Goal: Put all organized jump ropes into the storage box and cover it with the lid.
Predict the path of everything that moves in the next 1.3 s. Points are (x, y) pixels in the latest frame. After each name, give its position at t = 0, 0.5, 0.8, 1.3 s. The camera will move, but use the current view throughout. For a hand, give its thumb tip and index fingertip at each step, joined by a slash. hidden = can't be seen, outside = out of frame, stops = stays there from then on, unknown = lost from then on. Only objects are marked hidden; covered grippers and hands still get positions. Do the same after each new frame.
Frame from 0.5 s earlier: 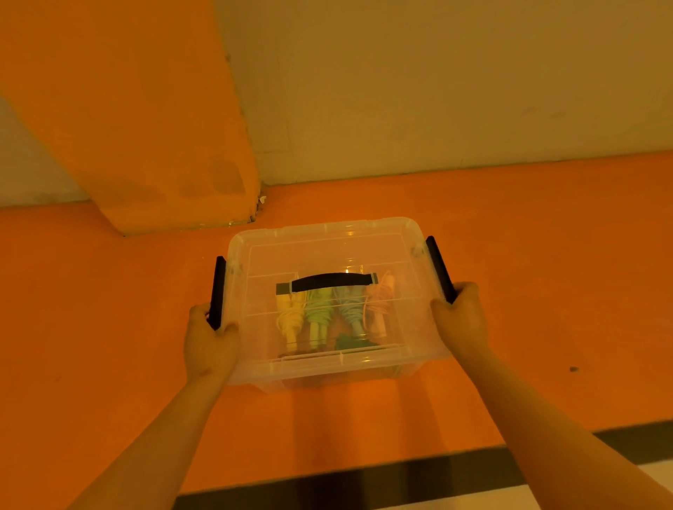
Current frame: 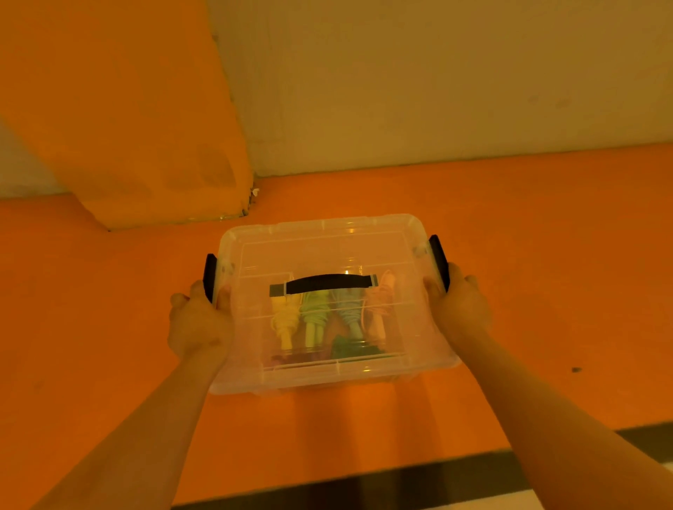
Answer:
left hand: (223, 285)/(203, 288) (222, 286)/(207, 289) (224, 287)/(206, 282) (231, 302)/(207, 265)
right hand: (429, 277)/(447, 265) (430, 277)/(443, 266) (430, 277)/(441, 264) (430, 288)/(430, 252)

